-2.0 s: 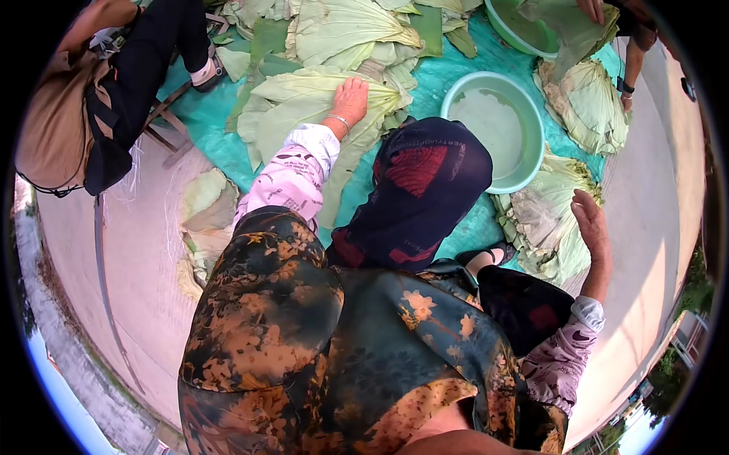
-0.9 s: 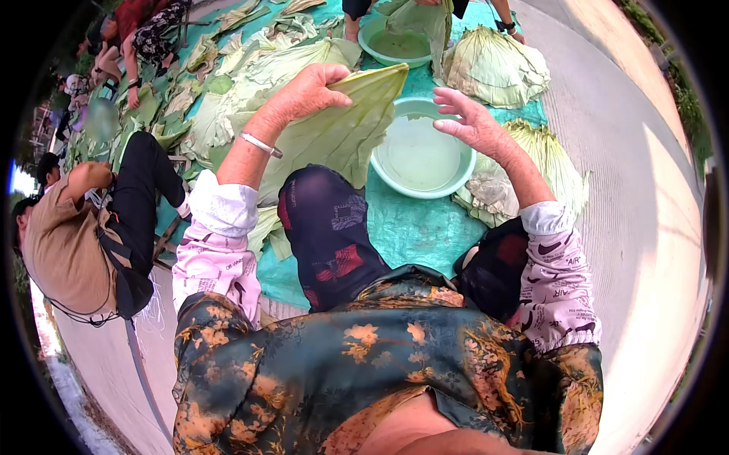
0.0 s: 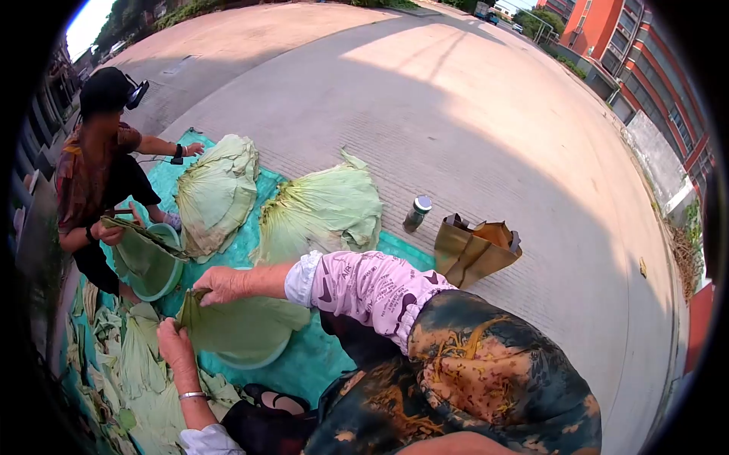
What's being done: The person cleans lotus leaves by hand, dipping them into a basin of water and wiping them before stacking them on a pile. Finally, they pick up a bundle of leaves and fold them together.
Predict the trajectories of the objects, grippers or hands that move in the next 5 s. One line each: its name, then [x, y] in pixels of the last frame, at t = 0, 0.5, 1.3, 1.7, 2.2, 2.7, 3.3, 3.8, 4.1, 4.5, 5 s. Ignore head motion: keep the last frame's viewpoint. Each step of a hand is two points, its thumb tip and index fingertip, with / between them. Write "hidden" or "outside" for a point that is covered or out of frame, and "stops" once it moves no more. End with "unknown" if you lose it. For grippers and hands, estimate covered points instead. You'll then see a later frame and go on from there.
large fan-shaped lotus leaf: [237, 323] [242, 323] [262, 331] [275, 308] [251, 319] [259, 315] [249, 313] [237, 318] [235, 318] [247, 319] [257, 300]
left hand: [183, 331]/[175, 325] [181, 323]/[171, 318] [173, 327]/[169, 323] [171, 304]/[170, 301] [169, 315]/[170, 314] [166, 318]/[167, 315] [167, 319]/[169, 318] [168, 318]/[168, 316] [173, 318]/[170, 317] [214, 299]/[197, 285] [205, 263]/[203, 254]
right hand: [205, 308]/[197, 296] [227, 289]/[223, 282] [254, 311]/[250, 309] [270, 310]/[268, 310] [233, 276]/[234, 268] [238, 273]/[239, 266] [231, 269]/[232, 261] [216, 261]/[216, 255] [218, 250]/[220, 246] [218, 292]/[214, 279] [268, 285]/[259, 271]

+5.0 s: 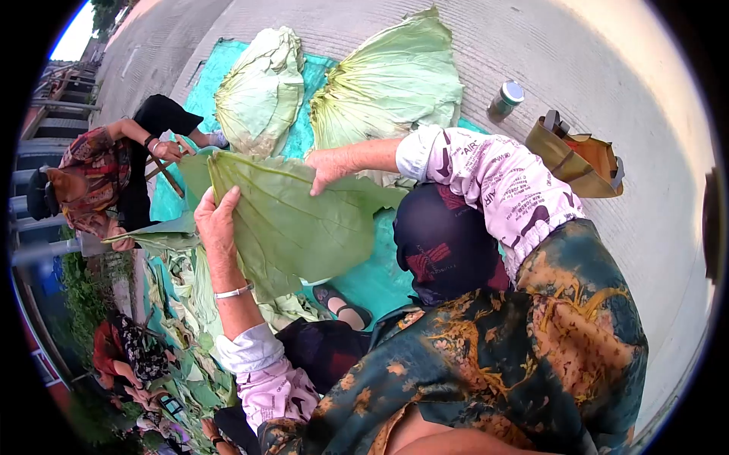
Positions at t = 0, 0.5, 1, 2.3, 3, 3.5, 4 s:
large fan-shaped lotus leaf: [290, 218] [397, 91] [383, 90] [398, 82] stops
left hand: [234, 188]/[232, 180] [326, 70]/[325, 69] [331, 87]/[328, 97] [374, 85]/[355, 61] [375, 85]/[355, 60] [369, 80]/[353, 58] [371, 83]/[350, 58]
right hand: [315, 196]/[306, 182] [402, 37]/[401, 29] [380, 88]/[385, 67] [427, 46]/[437, 42] [425, 54]/[437, 43] [425, 72]/[433, 54] [410, 89]/[420, 69]

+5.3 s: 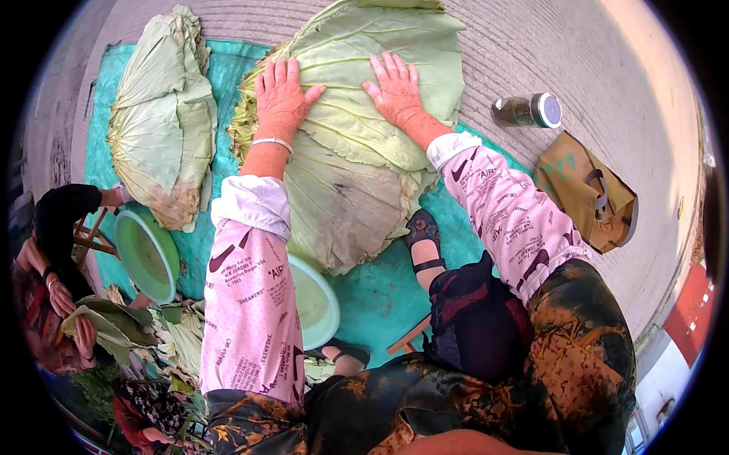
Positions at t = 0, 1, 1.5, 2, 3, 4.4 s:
right hand: [364, 85]/[375, 57] [363, 85]/[375, 56] [363, 85]/[374, 55] [374, 71]/[382, 48] [392, 31]/[387, 21] outside

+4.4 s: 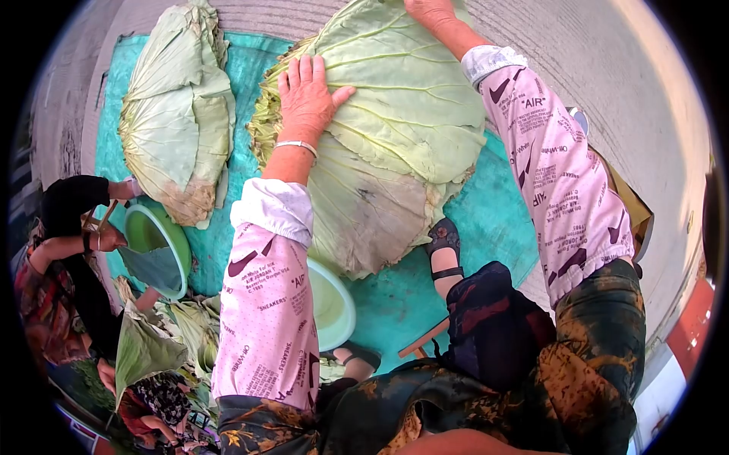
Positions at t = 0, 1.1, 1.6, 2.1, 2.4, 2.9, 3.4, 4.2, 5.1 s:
right hand: outside [382, 24]/[394, 19] unknown

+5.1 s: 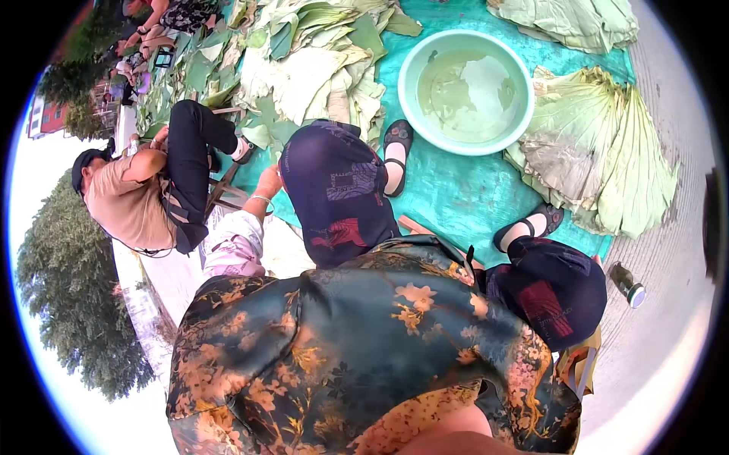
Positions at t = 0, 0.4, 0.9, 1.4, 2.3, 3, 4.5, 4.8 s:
smaller creased lotus leaf: hidden [288, 170] [285, 170] [295, 182] [408, 108] [471, 131] [488, 99] [479, 110]
left hand: [286, 176]/[283, 167] [312, 165]/[308, 157] [305, 172]/[302, 161] [301, 171]/[298, 168] [463, 103]/[464, 72] [434, 100]/[431, 81] [422, 75]/[413, 49] [417, 63]/[406, 32]
right hand: [589, 257]/[595, 252] [634, 227]/[641, 211] [541, 167]/[545, 147] [532, 157]/[535, 139] [500, 82]/[494, 73] [531, 106]/[533, 96] [542, 65]/[544, 61] [511, 95]/[511, 87]

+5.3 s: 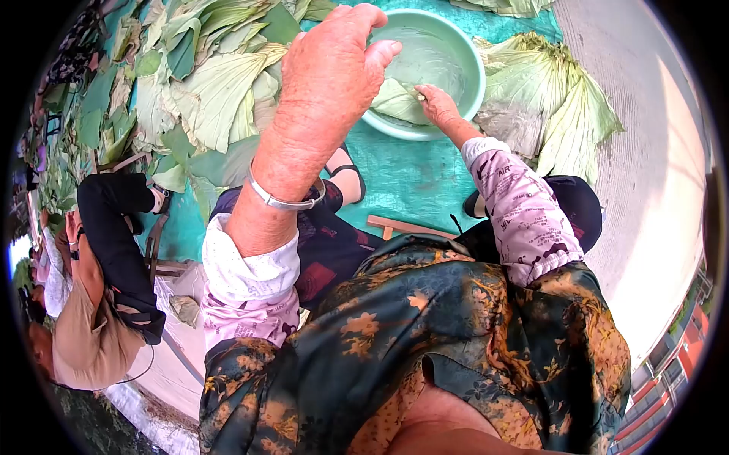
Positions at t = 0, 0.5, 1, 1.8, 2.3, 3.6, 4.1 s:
smaller creased lotus leaf: [396, 102] [418, 87] [420, 77] [435, 88] [533, 122] [565, 138] [569, 128]
left hand: [400, 48]/[384, 23] [391, 28]/[372, 7] [411, 33]/[399, 10] [457, 56]/[457, 46] [549, 81]/[546, 74] [576, 104]/[572, 98] [582, 95]/[575, 87]
right hand: [422, 97]/[415, 87] [445, 48]/[444, 44] [438, 33]/[435, 28] [463, 81]/[460, 76] [557, 115]/[548, 104] [599, 134]/[600, 129] [605, 99]/[604, 98]

